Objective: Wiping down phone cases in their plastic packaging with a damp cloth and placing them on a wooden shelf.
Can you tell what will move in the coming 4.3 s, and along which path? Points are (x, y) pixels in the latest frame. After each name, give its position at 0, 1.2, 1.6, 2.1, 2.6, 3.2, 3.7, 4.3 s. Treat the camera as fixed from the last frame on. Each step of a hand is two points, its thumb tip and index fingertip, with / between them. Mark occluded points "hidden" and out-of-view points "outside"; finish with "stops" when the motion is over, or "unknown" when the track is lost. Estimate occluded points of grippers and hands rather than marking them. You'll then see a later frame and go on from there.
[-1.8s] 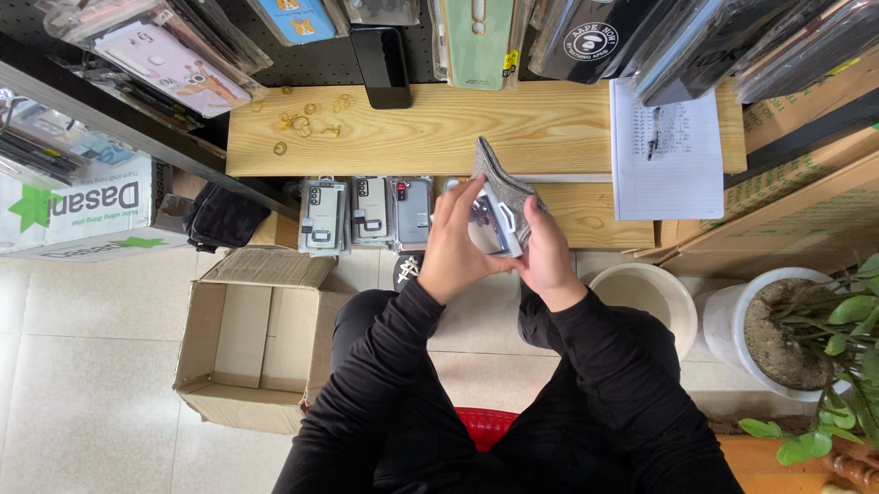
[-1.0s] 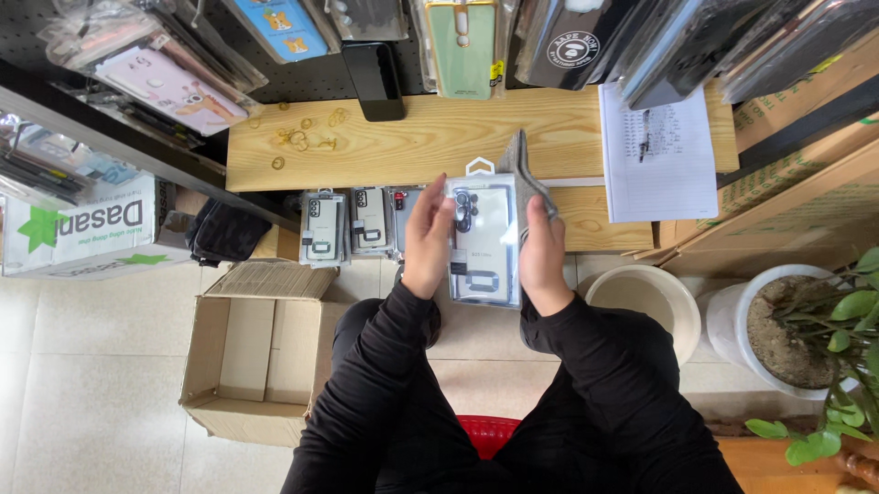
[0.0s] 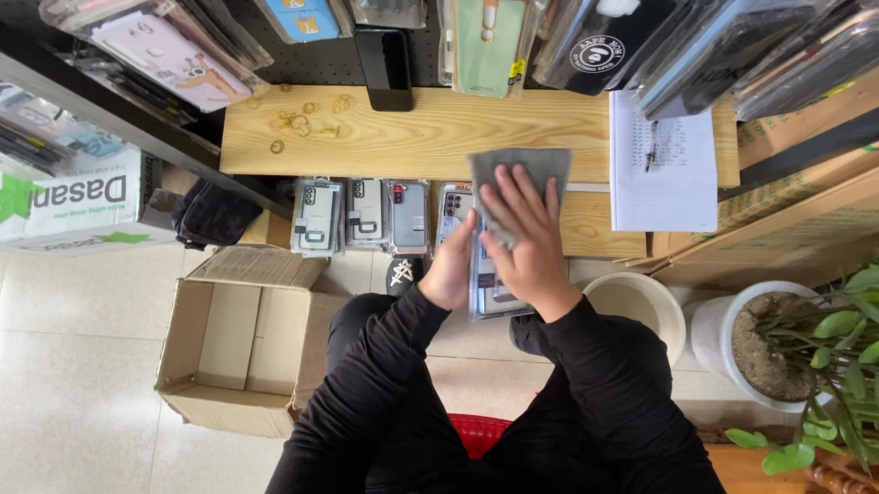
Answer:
grey cleaning cloth: (522, 176) (560, 230) (588, 209) (586, 209) (522, 218) (522, 217) (516, 218) (574, 208)
blue-edged phone case in clear rectangular box: (492, 261) (437, 188) (501, 144) (499, 142) stops
left hand: (470, 201)/(507, 207) (421, 179)/(429, 173) (491, 159)/(457, 122) (485, 203)/(485, 146) (501, 199)/(494, 195) (500, 191)/(485, 193) (487, 208)/(479, 205) (494, 263)/(468, 234)
right hand: (482, 235)/(481, 189) (605, 205)/(586, 201) (647, 190)/(620, 187) (647, 191)/(619, 188) (548, 203)/(545, 198) (544, 200)/(533, 192) (568, 201)/(537, 206) (613, 191)/(596, 191)

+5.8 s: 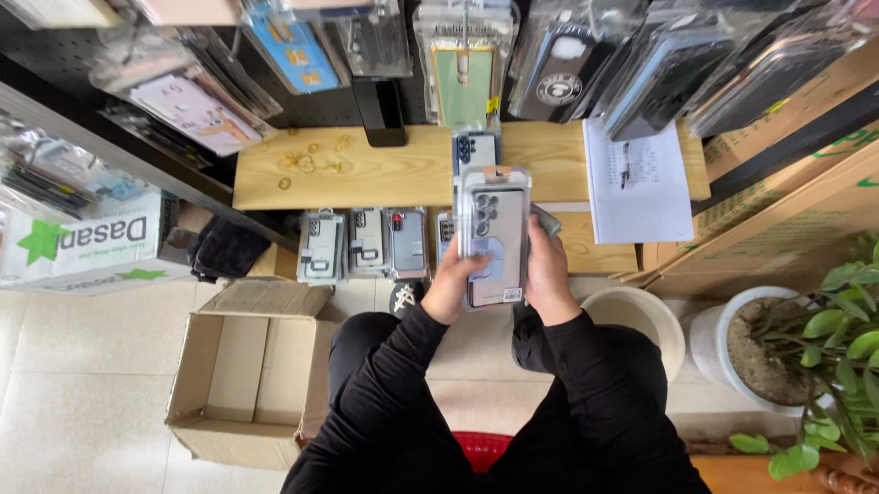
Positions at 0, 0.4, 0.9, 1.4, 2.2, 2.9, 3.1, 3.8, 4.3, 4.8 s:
grey cleaning cloth: (545, 221) (538, 212) (487, 217) (434, 266) (482, 230) (471, 276) (510, 242) (434, 285) (488, 284) (494, 219)
clear phone case in rounded white-backed package with orange tab: (494, 239) (487, 243) (485, 244) (388, 209) (475, 242) (394, 211) (458, 239) (400, 218) (392, 211) (483, 271)
left hand: (493, 262)/(483, 223) (477, 258)/(465, 218) (450, 232)/(494, 225) (356, 216)/(400, 188) (439, 231)/(481, 228) (368, 220)/(394, 192) (454, 239)/(455, 205) (360, 221)/(413, 195) (352, 217)/(396, 188) (469, 254)/(489, 236)
right hand: (526, 218)/(525, 227) (539, 215)/(543, 212) (463, 286)/(459, 235) (458, 310)/(422, 283) (461, 295)/(448, 246) (505, 269)/(480, 251) (542, 253)/(507, 210) (419, 349)/(405, 305) (548, 270)/(534, 260) (502, 265)/(493, 209)

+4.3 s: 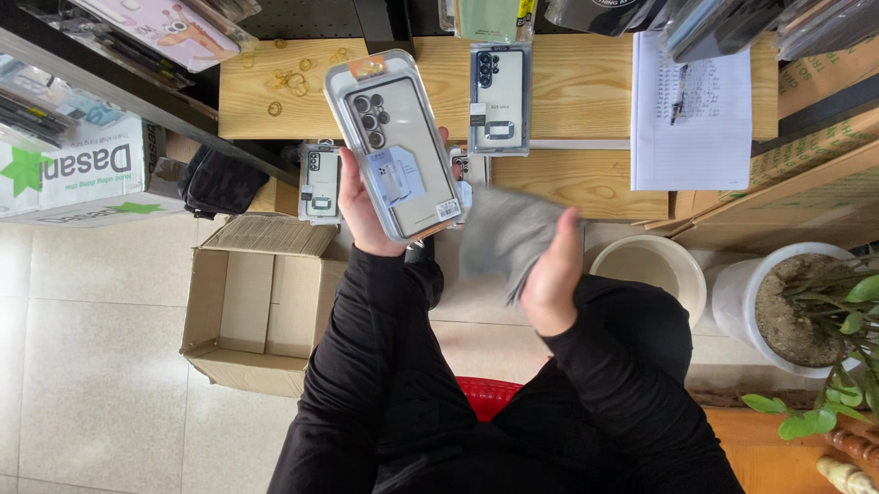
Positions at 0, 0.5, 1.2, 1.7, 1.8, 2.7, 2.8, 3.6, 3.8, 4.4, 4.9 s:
grey cleaning cloth: (505, 236) (521, 163) (455, 239) (525, 210) (549, 201) (455, 247) (448, 243) (453, 233) (472, 230) (513, 216) (509, 199)
clear phone case in rounded white-backed package with orange tab: (397, 147) (501, 220) (430, 165) (453, 164) (498, 168) (417, 176) (408, 172) (425, 182) (411, 174) (401, 163) (449, 173)
left hand: (347, 155)/(402, 119) (486, 202)/(510, 180) (378, 149)/(451, 138) (467, 178)/(443, 129) (516, 213)/(494, 158) (406, 171)/(408, 140) (389, 166)/(419, 145) (380, 162)/(449, 155) (360, 158)/(423, 139) (348, 153)/(411, 124) (399, 162)/(453, 141)
right hand: (577, 223)/(561, 209) (527, 221)/(520, 150) (431, 309)/(410, 259) (564, 206)/(524, 176) (579, 217)/(542, 160) (457, 273)/(436, 239) (451, 279)/(428, 244) (452, 296)/(418, 264) (480, 268)/(448, 251) (554, 196)/(542, 202) (523, 233)/(498, 190)

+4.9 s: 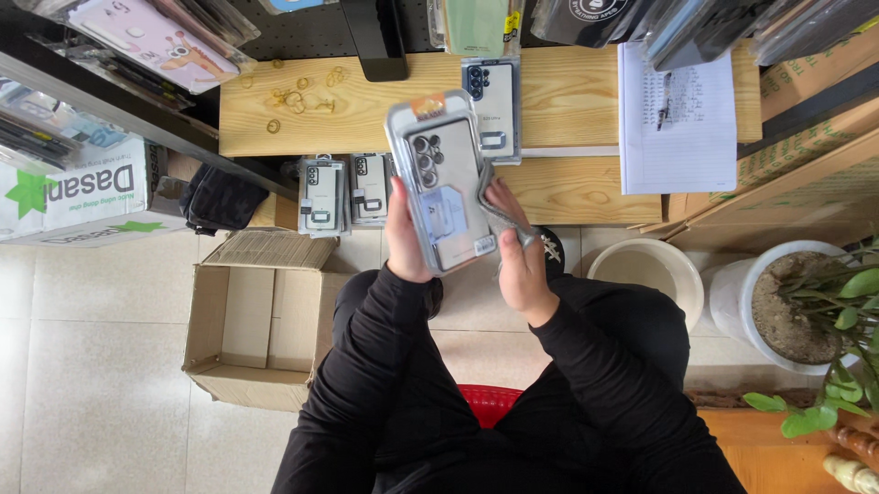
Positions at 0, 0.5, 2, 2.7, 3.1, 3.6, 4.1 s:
grey cleaning cloth: (500, 206) (554, 169) (561, 201) (569, 215) (563, 221) (558, 202) (550, 198)
clear phone case in rounded white-backed package with orange tab: (442, 182) (505, 223) (509, 223) (506, 245) (506, 249) (503, 238) (498, 230)
left hand: (393, 174)/(445, 152) (458, 202)/(503, 211) (493, 240)/(508, 193) (526, 246)/(538, 203) (521, 250)/(525, 212) (514, 249)/(516, 201) (493, 244)/(514, 216)
right hand: (515, 238)/(490, 198) (573, 193)/(550, 150) (607, 181)/(553, 166) (603, 198)/(543, 209) (602, 206)/(541, 214) (597, 164)/(579, 168) (577, 201)/(546, 171)

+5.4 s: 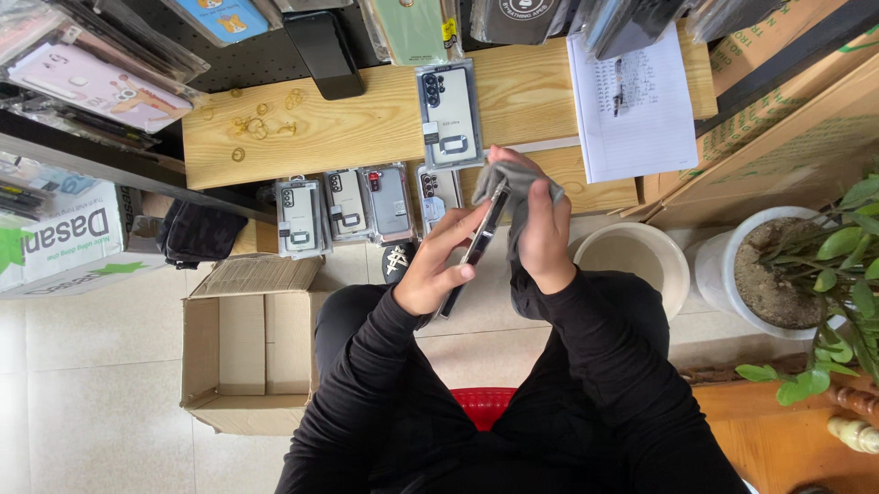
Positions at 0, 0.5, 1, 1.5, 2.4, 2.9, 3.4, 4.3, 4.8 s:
grey cleaning cloth: (514, 189) (485, 219) (457, 233) (504, 197) (447, 259) (454, 253) (445, 267) (410, 245) (502, 161)
clear phone case in rounded white-backed package with orange tab: (474, 247) (423, 204) (350, 171) (448, 205) (357, 193) (347, 201) (340, 200) (409, 182) (473, 235)
left hand: (476, 277)/(488, 209) (373, 207)/(411, 195) (293, 187)/(323, 163) (405, 202)/(445, 217) (386, 245)/(344, 175) (362, 237)/(348, 177) (388, 228)/(334, 182) (406, 186)/(424, 161) (480, 247)/(465, 195)
right hand: (542, 189)/(497, 160) (489, 198)/(459, 195) (471, 221)/(456, 235) (509, 180)/(485, 183) (463, 226)/(440, 227) (472, 210)/(441, 211) (463, 230)/(441, 232) (422, 298)/(401, 254) (512, 197)/(498, 156)

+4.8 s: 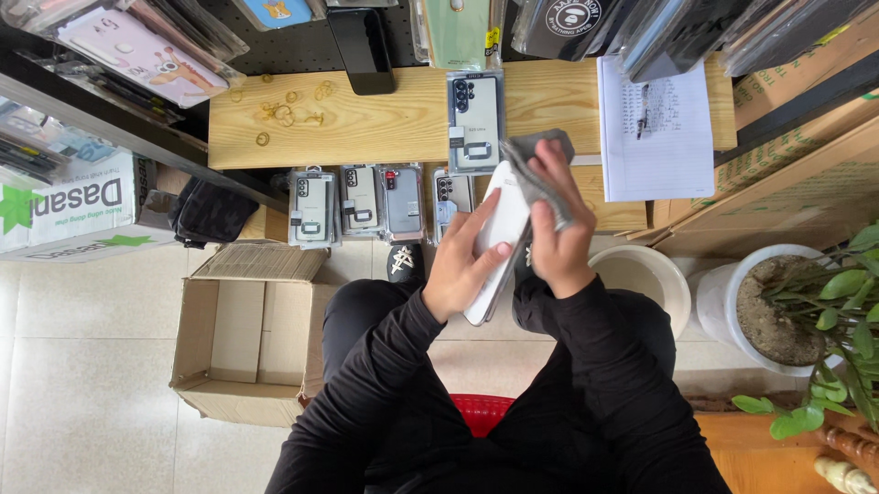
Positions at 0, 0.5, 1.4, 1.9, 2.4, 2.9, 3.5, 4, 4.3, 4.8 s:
grey cleaning cloth: (538, 170) (441, 260) (557, 164) (500, 201) (453, 223) (451, 256) (509, 204) (433, 247) (415, 266) (484, 208)
clear phone case in rounded white-backed package with orange tab: (497, 240) (429, 187) (505, 239) (495, 255) (448, 202) (378, 176) (496, 260) (416, 188) (380, 183) (485, 228)
left hand: (505, 253)/(492, 201) (408, 183)/(412, 166) (491, 235)/(495, 206) (489, 224)/(507, 194) (407, 187)/(450, 183) (332, 170)/(367, 151) (492, 234)/(517, 213) (374, 176)/(415, 171) (333, 165)/(382, 150) (450, 194)/(489, 201)
right hand: (545, 206)/(534, 165) (439, 327)/(416, 278) (582, 173)/(560, 168) (490, 225)/(499, 163) (433, 285)/(421, 231) (465, 251)/(460, 257) (498, 243)/(508, 172) (413, 310)/(394, 259) (409, 329)/(383, 285) (458, 255)/(458, 200)

